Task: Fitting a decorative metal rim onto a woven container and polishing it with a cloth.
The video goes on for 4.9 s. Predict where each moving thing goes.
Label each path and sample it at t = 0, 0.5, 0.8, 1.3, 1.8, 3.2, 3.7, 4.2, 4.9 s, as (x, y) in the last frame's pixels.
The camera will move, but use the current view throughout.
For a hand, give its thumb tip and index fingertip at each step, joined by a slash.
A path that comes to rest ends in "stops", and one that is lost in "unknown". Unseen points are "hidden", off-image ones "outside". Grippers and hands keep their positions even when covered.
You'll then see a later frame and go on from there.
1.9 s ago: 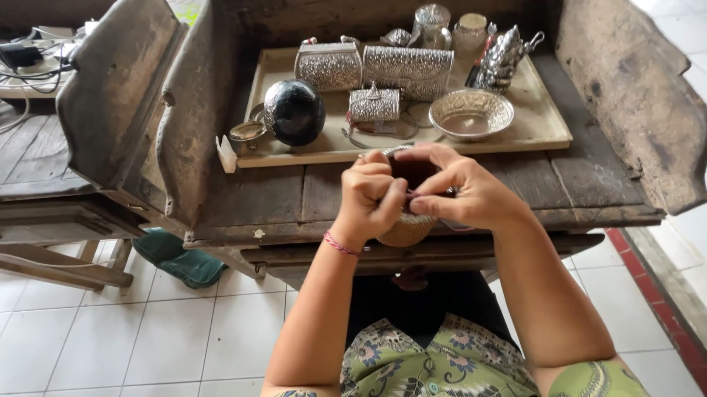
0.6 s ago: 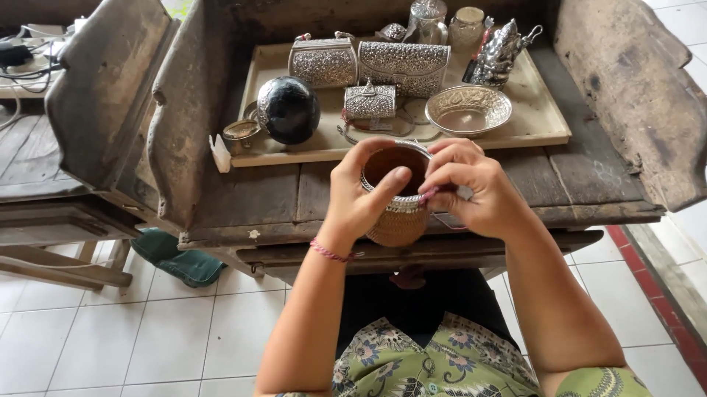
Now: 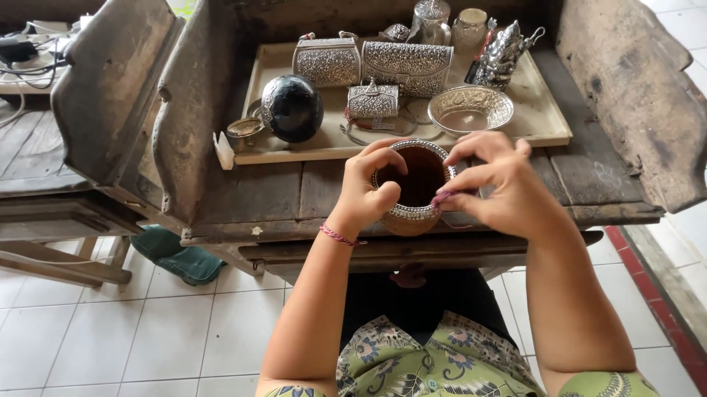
small purple polishing cloth: (441, 200) (441, 201) (429, 211) (435, 206) (442, 198) (420, 215) (443, 200) (447, 205) (432, 197)
left hand: (390, 187)/(403, 174) (389, 186)/(403, 173) (387, 184)/(400, 174) (388, 184)/(404, 173) (388, 184)/(406, 169) (386, 180)/(401, 170) (383, 181)/(399, 170) (404, 172)/(402, 172) (408, 161)/(396, 190)
right hand: (438, 202)/(443, 195) (434, 210)/(436, 198) (393, 220)/(414, 210) (431, 212)/(437, 205) (445, 200)/(445, 187) (408, 220)/(414, 207) (435, 203)/(438, 190) (439, 211)/(445, 197) (424, 204)/(432, 188)

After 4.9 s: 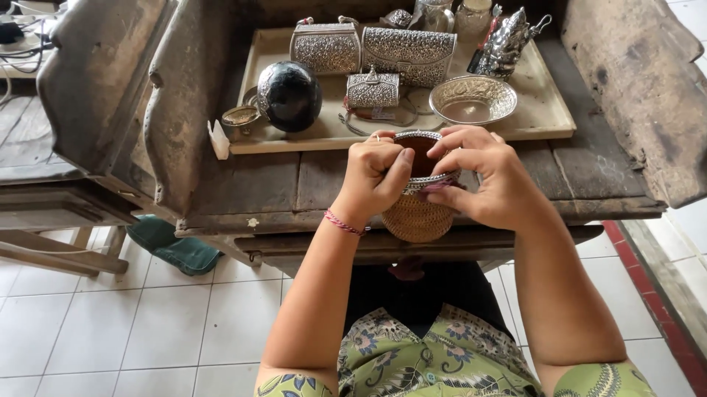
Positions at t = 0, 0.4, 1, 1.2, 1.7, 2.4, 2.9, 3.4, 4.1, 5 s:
woven container with silver rim: (419, 189) (419, 189) (418, 187) (417, 185) (410, 183) (404, 185) (403, 184) (392, 184) (413, 194) (411, 195)
small purple polishing cloth: (434, 189) (448, 176) (458, 166) (455, 164) (444, 168) (442, 170) (439, 166) (432, 161) (424, 179) (432, 175)
left hand: (410, 151)/(397, 181) (411, 155)/(396, 181) (406, 152)/(389, 177) (397, 139)/(386, 165) (411, 141)/(395, 176) (407, 145)/(390, 179) (397, 145)/(382, 176) (377, 145)/(363, 174) (414, 151)/(399, 185) (407, 154)/(392, 186)
right hand: (426, 196)/(434, 179) (434, 187)/(437, 176) (452, 173)/(447, 162) (448, 172)/(447, 161) (431, 176)/(436, 160) (431, 179)/(434, 164) (430, 171)/(427, 161) (425, 168)/(416, 154) (414, 185)/(423, 176) (428, 180)/(436, 169)

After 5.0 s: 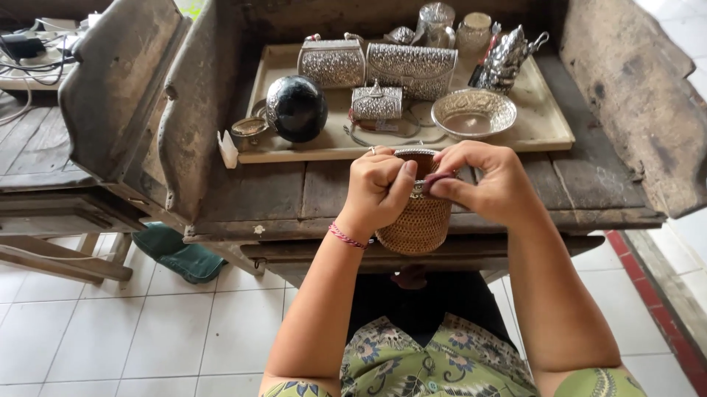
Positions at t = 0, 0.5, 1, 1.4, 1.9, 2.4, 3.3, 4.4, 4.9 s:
woven container with silver rim: (414, 202) (407, 200) (406, 204) (399, 201) (394, 200) (418, 201) (412, 204) (416, 205) (418, 206)
small purple polishing cloth: (434, 183) (446, 173) (427, 192) (418, 196) (439, 184) (431, 190) (449, 177) (452, 184) (449, 194)
left hand: (410, 162)/(396, 194) (385, 158)/(378, 187) (416, 166)/(400, 198) (405, 169)/(391, 196) (384, 167)/(369, 194) (419, 159)/(407, 193) (393, 163)/(382, 196) (402, 166)/(391, 197) (403, 171)/(392, 201)
right hand: (431, 188)/(439, 177) (441, 176)/(433, 166) (414, 202)/(428, 189) (411, 206)/(420, 194) (431, 189)/(425, 176) (422, 196)/(433, 183) (448, 173)/(444, 173) (443, 190)/(442, 180) (438, 202)/(442, 184)

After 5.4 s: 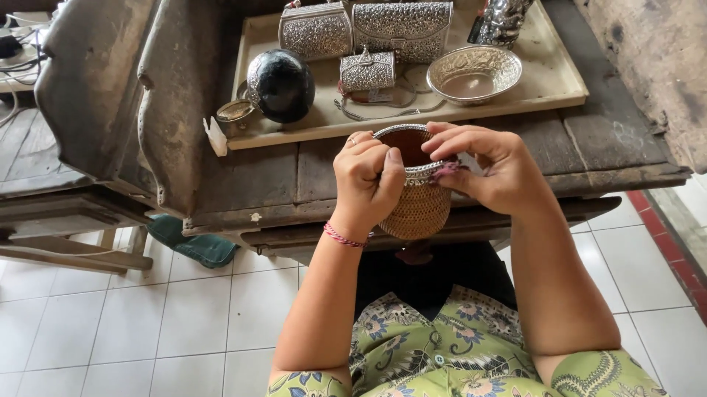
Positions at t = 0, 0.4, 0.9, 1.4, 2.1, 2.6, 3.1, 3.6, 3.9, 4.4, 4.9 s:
woven container with silver rim: (411, 183) (411, 183) (411, 183) (407, 182) (402, 183) (402, 185) stops
small purple polishing cloth: (444, 172) (455, 163) (451, 159) (426, 180) (436, 174) (429, 175) (428, 179) (432, 177) (424, 179) (423, 179) (417, 171)
left hand: (391, 150)/(383, 182) (387, 151)/(379, 183) (374, 151)/(368, 182) (410, 150)/(395, 183) (399, 150)/(378, 186) (399, 155)/(379, 190) (392, 158)/(374, 192) (388, 159)/(374, 192) (398, 157)/(382, 188) (395, 159)/(381, 190) (397, 157)/(376, 192)
right hand: (434, 180)/(435, 161) (446, 165)/(441, 157) (443, 164)/(430, 150) (413, 190)/(425, 176) (424, 180)/(422, 171) (422, 185)/(424, 176) (417, 187)/(416, 176) (417, 185)/(418, 170) (417, 187)/(424, 172) (412, 191)/(419, 175) (420, 172)/(416, 166)

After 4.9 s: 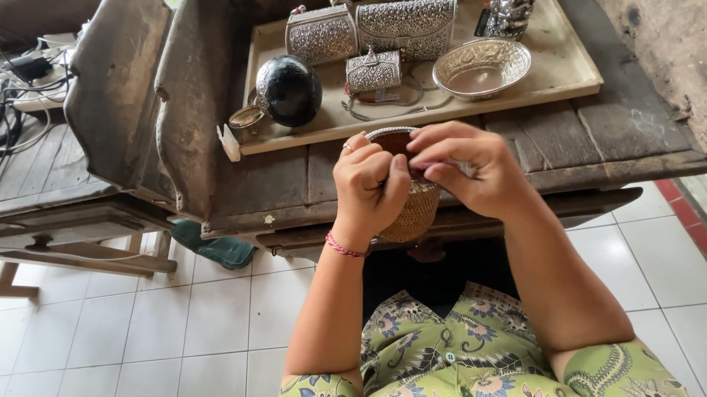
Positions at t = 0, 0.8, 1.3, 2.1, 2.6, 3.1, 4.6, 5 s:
woven container with silver rim: (402, 185) (398, 187) (395, 189) (413, 186) (414, 189) (416, 188) (397, 183) (403, 187)
small purple polishing cloth: (421, 170) (445, 158) (439, 169) (439, 173) (423, 187) (437, 183) (422, 183) (439, 175)
left hand: (400, 157)/(381, 191) (383, 156)/(367, 192) (376, 160)/(361, 191) (393, 153)/(384, 186) (405, 159)/(394, 192) (405, 165)/(387, 195) (385, 153)/(366, 187) (377, 146)/(374, 173)
right hand: (423, 171)/(420, 165) (436, 165)/(432, 151) (430, 181)/(419, 163) (427, 179)/(428, 165) (413, 201)/(419, 186) (429, 197)/(425, 176) (416, 189)/(416, 173) (431, 182)/(428, 166)

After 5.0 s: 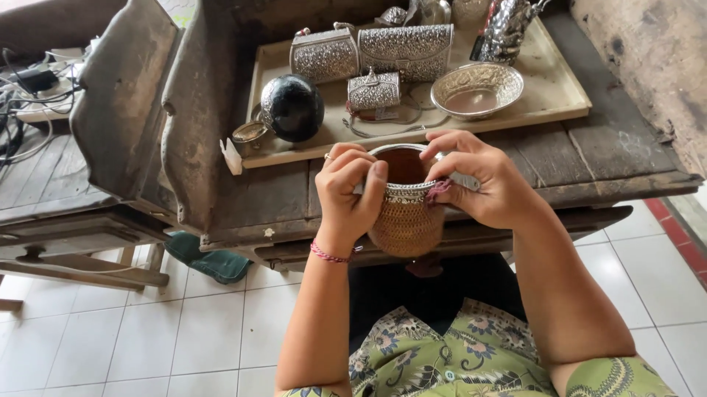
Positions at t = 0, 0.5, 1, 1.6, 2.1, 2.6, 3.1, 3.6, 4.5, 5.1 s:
woven container with silver rim: (404, 201) (423, 207) (422, 210) (408, 206) (400, 207) (399, 204) stops
small purple polishing cloth: (439, 190) (428, 199) (430, 205) (443, 186) (438, 196) (435, 195) (430, 192) (414, 190) (419, 196) (441, 181)
left hand: (380, 161)/(376, 187) (418, 170)/(404, 202) (416, 177)/(402, 207) (402, 169)/(401, 190) (396, 170)/(382, 201) (392, 170)/(377, 198) (379, 176)/(368, 202) (381, 172)/(368, 199) (388, 173)/(372, 200) (375, 169)/(371, 194)
right hand: (431, 196)/(428, 181) (422, 207)/(434, 195) (420, 216)/(424, 200) (434, 193)/(437, 179) (426, 198)/(434, 189) (426, 198)/(424, 190) (428, 186)/(424, 189) (418, 199)/(418, 185) (416, 212)/(414, 192) (437, 178)/(440, 168)

